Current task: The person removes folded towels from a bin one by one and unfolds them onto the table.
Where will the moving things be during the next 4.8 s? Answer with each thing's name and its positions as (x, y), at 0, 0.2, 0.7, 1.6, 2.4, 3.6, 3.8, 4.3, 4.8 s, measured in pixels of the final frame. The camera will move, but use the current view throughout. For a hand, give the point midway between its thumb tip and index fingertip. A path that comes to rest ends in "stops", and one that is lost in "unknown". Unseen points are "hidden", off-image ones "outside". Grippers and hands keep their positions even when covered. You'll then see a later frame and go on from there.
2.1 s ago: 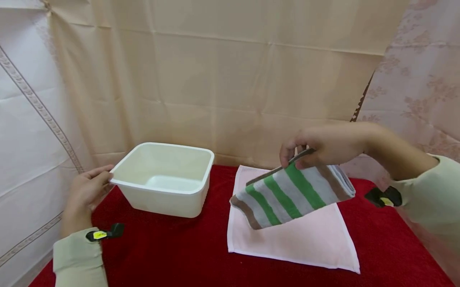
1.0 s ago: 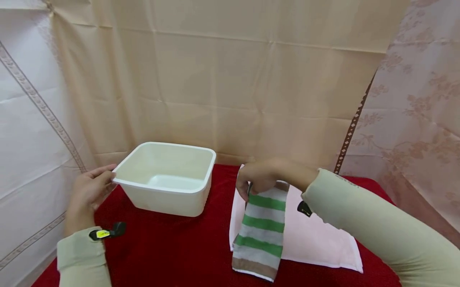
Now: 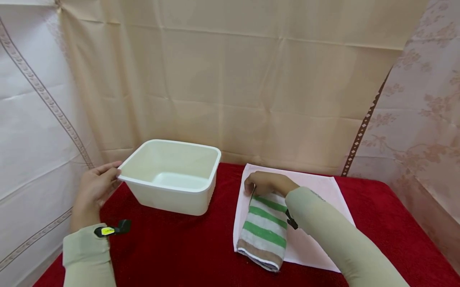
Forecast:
left hand: (124, 166) (124, 166) (124, 167) (176, 152) (254, 195) (246, 211) (248, 207) (255, 202) (258, 206)
right hand: (254, 194) (254, 194) (253, 193) (266, 183) (284, 189) (281, 206) stops

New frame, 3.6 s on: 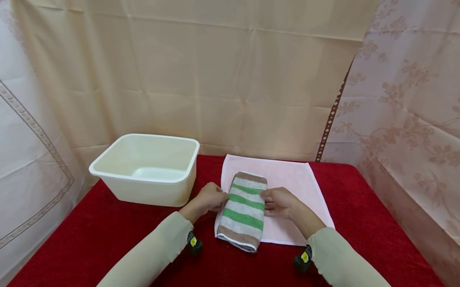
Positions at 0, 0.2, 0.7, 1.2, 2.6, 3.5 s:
green, white and brown striped panda towel: (243, 210) (244, 210) (244, 210) (244, 211) (240, 219) hidden
left hand: (226, 200) (228, 197) (234, 192) (237, 196) (230, 205) unknown

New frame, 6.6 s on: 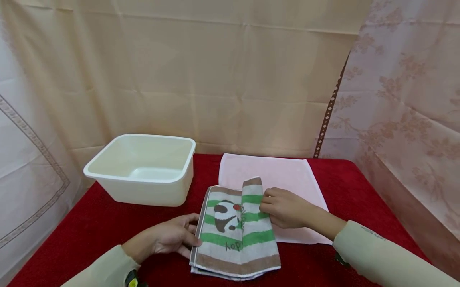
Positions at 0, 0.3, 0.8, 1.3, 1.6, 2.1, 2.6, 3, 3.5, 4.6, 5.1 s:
right hand: (264, 214) (275, 219) (276, 231) (280, 253) (283, 258) (279, 242) (254, 223) (226, 212) (208, 208) (210, 216) (221, 218)

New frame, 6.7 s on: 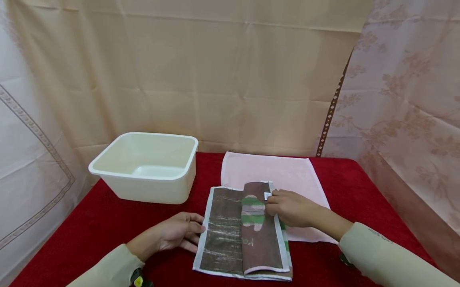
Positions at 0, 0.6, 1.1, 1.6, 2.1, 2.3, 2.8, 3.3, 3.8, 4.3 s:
green, white and brown striped panda towel: (244, 230) (245, 230) (250, 230) (256, 230) (261, 231) (264, 231) (271, 232) (278, 232) (283, 232) hidden
right hand: (274, 213) (284, 217) (294, 218) (304, 219) (312, 219) (316, 220) (331, 222) (345, 223) (356, 223) unknown

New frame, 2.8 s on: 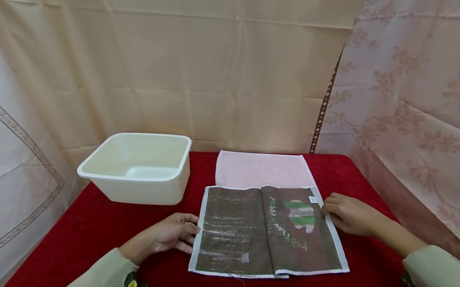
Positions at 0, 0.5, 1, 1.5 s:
green, white and brown striped panda towel: (267, 230) (273, 230) (279, 230) hidden
right hand: (326, 218) (339, 218) (350, 218) unknown

